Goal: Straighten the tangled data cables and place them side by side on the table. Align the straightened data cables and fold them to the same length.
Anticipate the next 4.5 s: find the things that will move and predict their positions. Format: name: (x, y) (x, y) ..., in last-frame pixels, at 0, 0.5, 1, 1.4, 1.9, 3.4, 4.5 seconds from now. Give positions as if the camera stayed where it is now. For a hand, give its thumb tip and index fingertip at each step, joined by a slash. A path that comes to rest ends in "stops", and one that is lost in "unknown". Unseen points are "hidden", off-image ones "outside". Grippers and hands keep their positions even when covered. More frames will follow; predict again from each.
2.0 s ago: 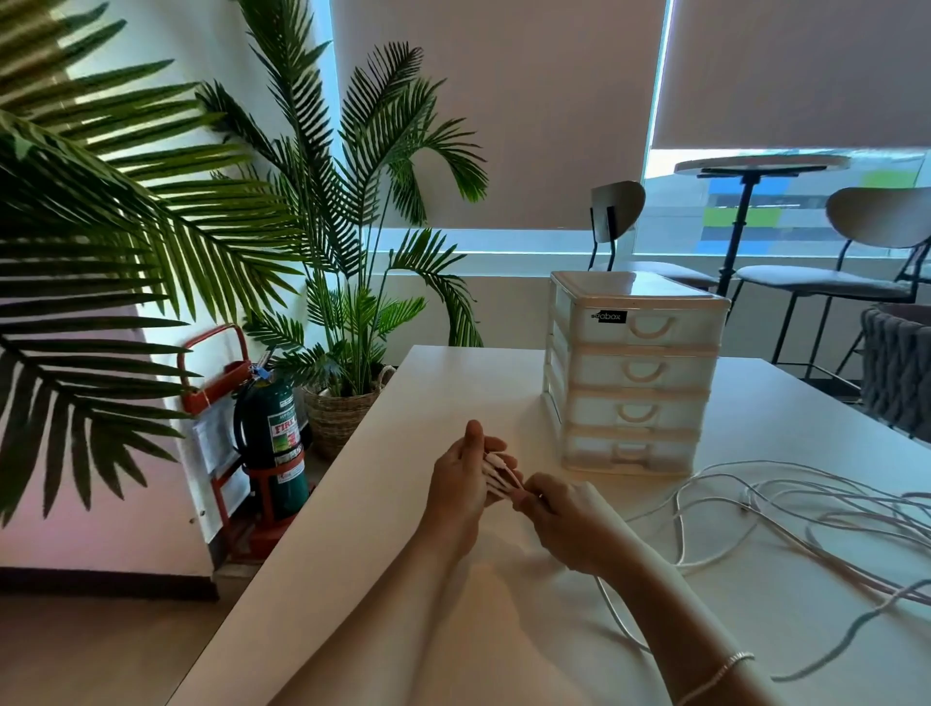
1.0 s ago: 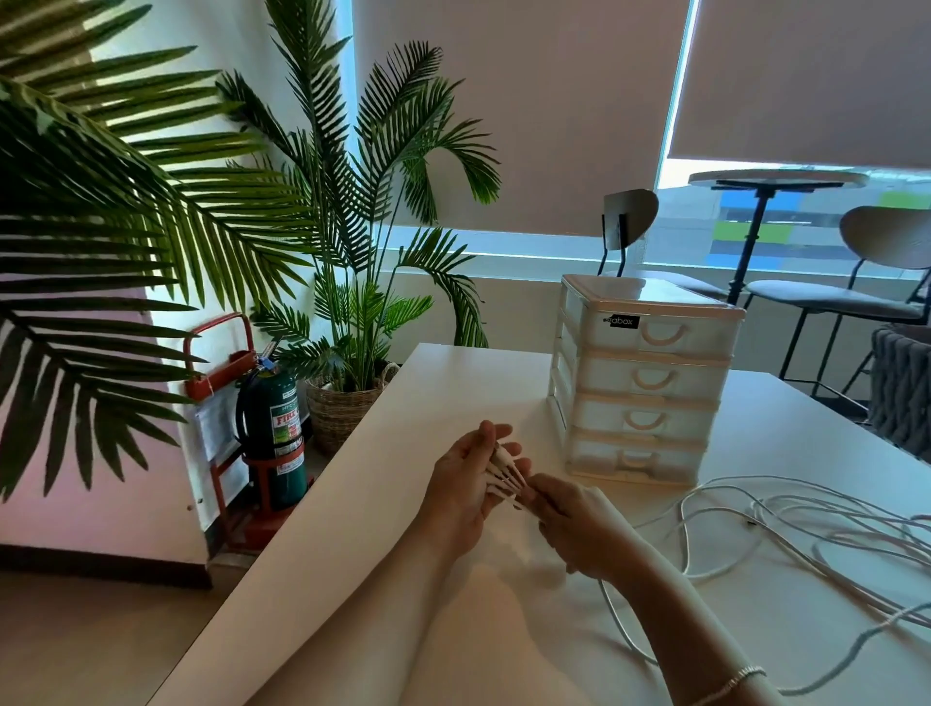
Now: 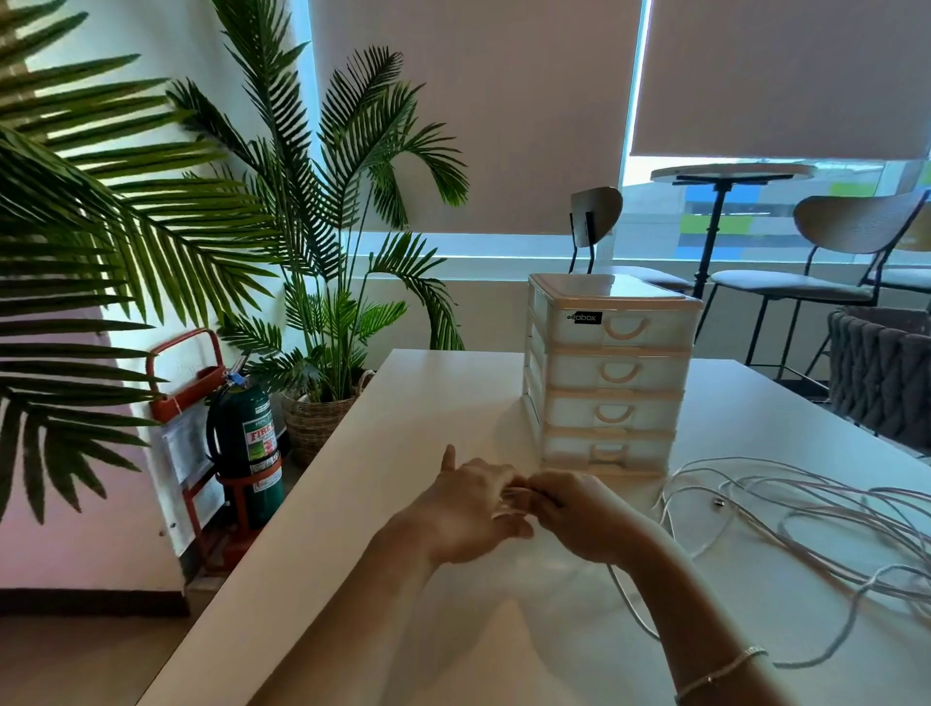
bunch of white data cables: (512, 499) (546, 486) (586, 503) (505, 492) (532, 496) (547, 504) (541, 483)
left hand: (531, 511)/(523, 485) (482, 475)/(494, 486) (482, 481)/(496, 495) (486, 486)/(499, 500) (520, 522)/(521, 504) (529, 495)/(533, 526) (525, 480)/(531, 503)
right hand: (515, 490)/(519, 517) (639, 514)/(624, 526) (772, 519)/(776, 479) (519, 486)/(500, 490) (545, 479)/(554, 515) (552, 473)/(562, 507) (559, 458)/(564, 494)

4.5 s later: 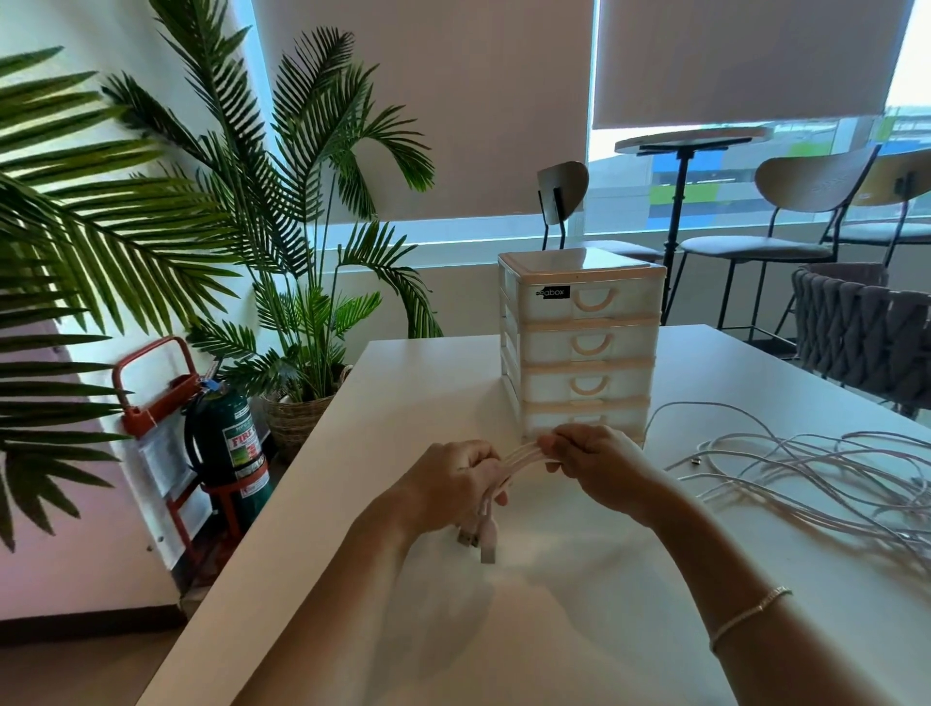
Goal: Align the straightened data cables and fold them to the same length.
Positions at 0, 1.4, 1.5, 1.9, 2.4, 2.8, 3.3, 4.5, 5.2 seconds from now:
bunch of white data cables: (521, 459) (552, 475) (546, 474) (473, 448) (506, 455) (506, 453) (506, 466) (504, 450) (493, 469)
left hand: (504, 457)/(512, 478) (462, 426)/(453, 454) (464, 429)/(457, 458) (452, 420)/(451, 440) (493, 455)/(488, 489) (489, 440)/(490, 467) (471, 441)/(467, 463) (482, 440)/(494, 464) (476, 478)/(470, 494)
right hand: (537, 432)/(544, 466) (685, 408)/(647, 399) (587, 386)/(562, 381) (495, 447)/(490, 480) (520, 435)/(519, 455) (521, 447)/(520, 463) (537, 473)/(528, 476) (510, 425)/(520, 471) (511, 452)/(528, 485)

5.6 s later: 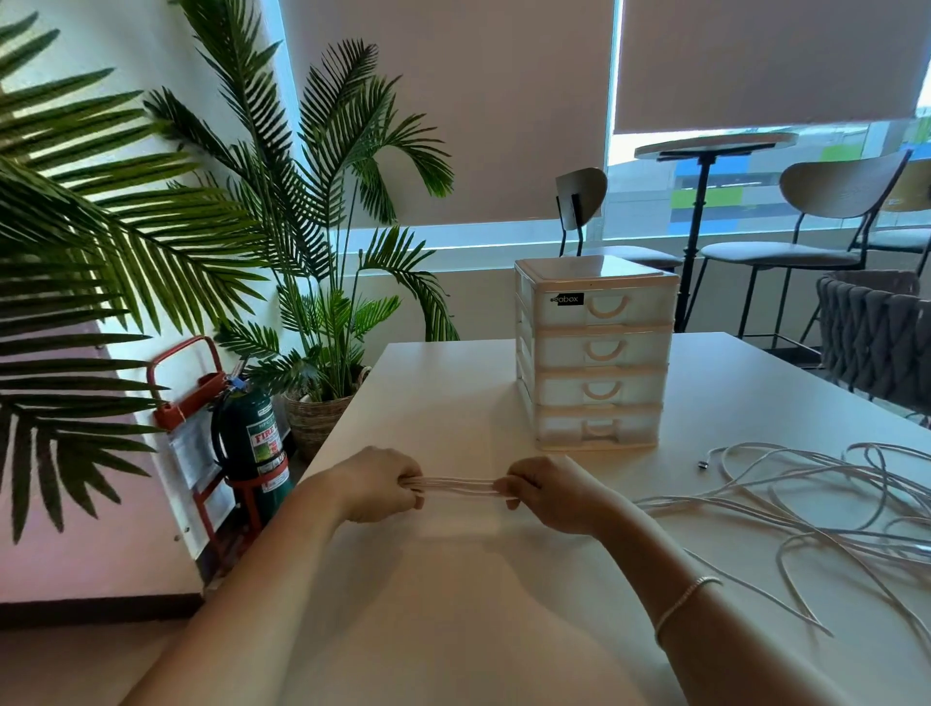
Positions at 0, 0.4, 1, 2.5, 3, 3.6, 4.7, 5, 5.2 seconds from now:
bunch of white data cables: (465, 486) (496, 489) (509, 488) (508, 482) (511, 481) (493, 482) (503, 469) (493, 476) (487, 472)
left hand: (416, 496)/(424, 500) (497, 468)/(496, 480) (504, 461)/(489, 485) (462, 471)/(461, 490) (458, 467)/(456, 488) (464, 465)/(464, 484) (481, 462)/(486, 475) (473, 467)/(470, 490) (462, 458)/(462, 479)
right hand: (497, 472)/(504, 499) (498, 477)/(499, 499) (511, 476)/(512, 500) (551, 490)/(549, 491) (561, 492)/(576, 438) (514, 497)/(508, 497) (525, 448)/(517, 467) (514, 457)/(512, 475) (511, 454)/(507, 471)

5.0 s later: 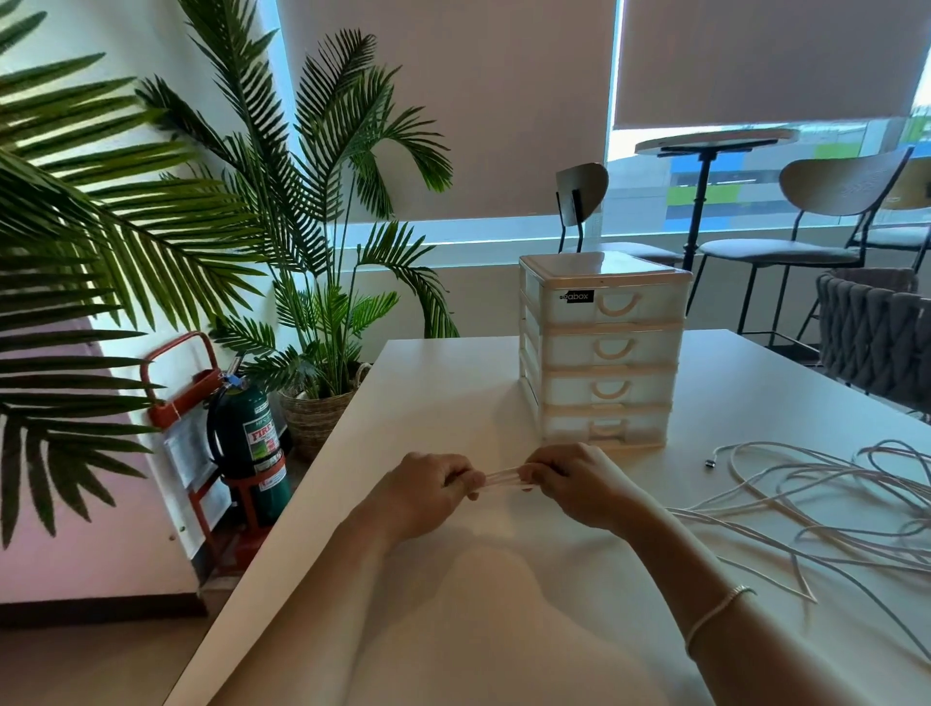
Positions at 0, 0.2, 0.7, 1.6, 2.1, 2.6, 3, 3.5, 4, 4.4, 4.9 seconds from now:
bunch of white data cables: (502, 477) (495, 473) (510, 464) (512, 469) (502, 473) (514, 481) (499, 471) (508, 476) (501, 471) (527, 464) (523, 461)
left hand: (482, 468)/(479, 492) (470, 459)/(469, 480) (500, 456)/(498, 473) (488, 460)/(492, 475) (486, 456)/(490, 469) (500, 470)/(506, 486) (442, 477)/(450, 476) (452, 494)/(455, 497) (443, 492)/(444, 482) (494, 464)/(506, 463) (484, 457)/(489, 465)
right hand: (524, 458)/(521, 476) (520, 455)/(516, 473) (518, 447)/(511, 462) (531, 457)/(532, 477) (512, 467)/(509, 492) (527, 452)/(521, 471) (556, 447)/(548, 463) (569, 446)/(555, 457) (563, 444)/(555, 459) stops

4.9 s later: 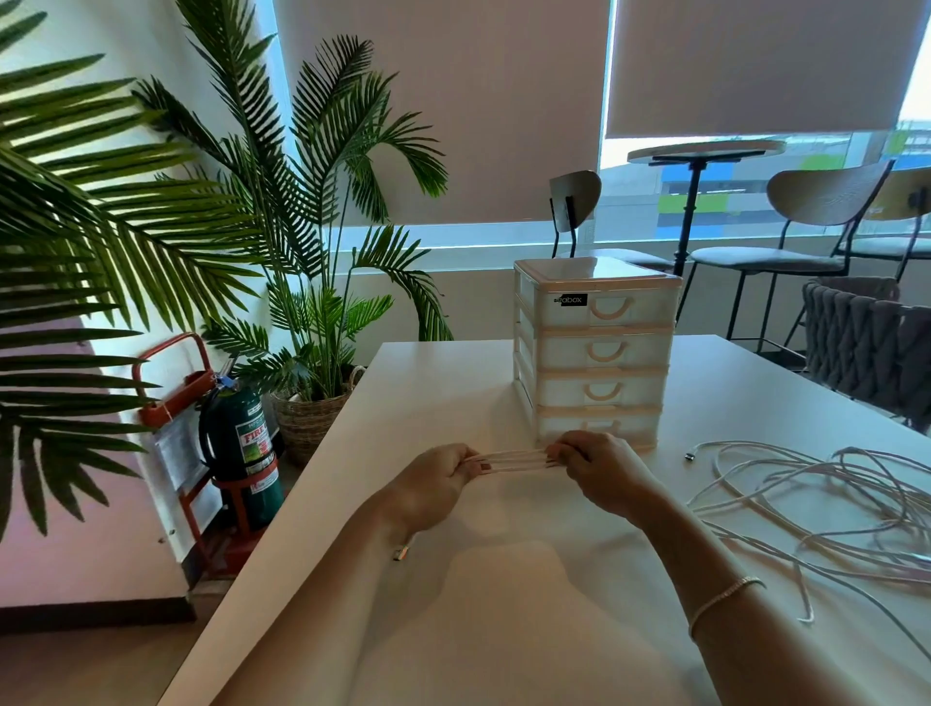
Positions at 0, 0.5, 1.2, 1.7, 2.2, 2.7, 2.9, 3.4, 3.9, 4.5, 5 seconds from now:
bunch of white data cables: (518, 460) (523, 460) (527, 460) (532, 449) (528, 475) (599, 468) (581, 490) (526, 481) (523, 490) (526, 471) (536, 469)
left hand: (479, 456)/(484, 465) (498, 476)/(497, 495) (474, 494)/(500, 488) (515, 440)/(519, 434) (521, 461)/(512, 490) (519, 463)/(508, 482) (513, 463)/(502, 484) (516, 459)/(513, 473) (514, 469)/(509, 492) (516, 444)/(506, 464) (530, 457)/(503, 497)
right hand: (553, 441)/(545, 457) (565, 432)/(552, 445) (574, 426)/(561, 443) (554, 430)/(543, 452) (530, 475)/(540, 495) (801, 494)/(793, 453) (584, 463)/(580, 421) (530, 488)/(529, 517) (529, 491)/(535, 523) (531, 453)/(534, 491) (534, 446)/(544, 473)

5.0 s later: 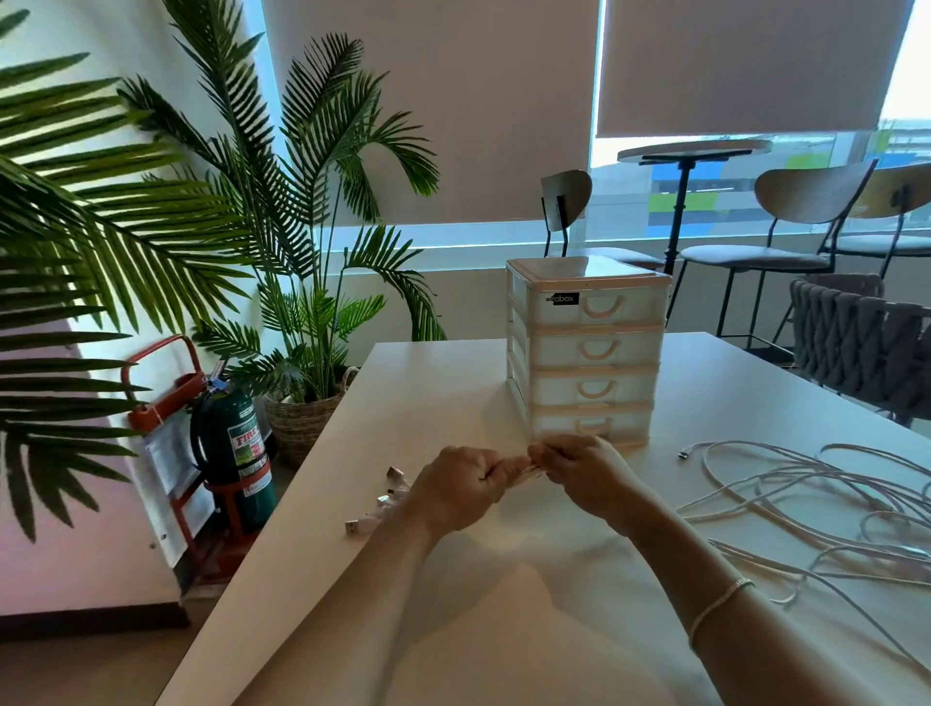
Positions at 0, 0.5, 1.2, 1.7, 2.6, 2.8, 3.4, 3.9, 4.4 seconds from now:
bunch of white data cables: (529, 467) (485, 475) (527, 494) (586, 481) (526, 484) (511, 482) (514, 483) (521, 478) (521, 494)
left hand: (524, 455)/(498, 496) (437, 474)/(436, 490) (516, 480)/(506, 499) (510, 478)/(494, 489) (514, 469)/(499, 488) (497, 457)/(493, 470) (499, 476)/(493, 493) (510, 480)/(508, 493) (510, 490)/(519, 493)
right hand: (527, 444)/(538, 470) (526, 461)/(526, 489) (528, 495)/(526, 497) (797, 432)/(782, 429) (539, 467)/(540, 492) (518, 479)/(523, 509) (527, 478)/(524, 504) (531, 469)/(532, 497) (532, 488)/(540, 512)

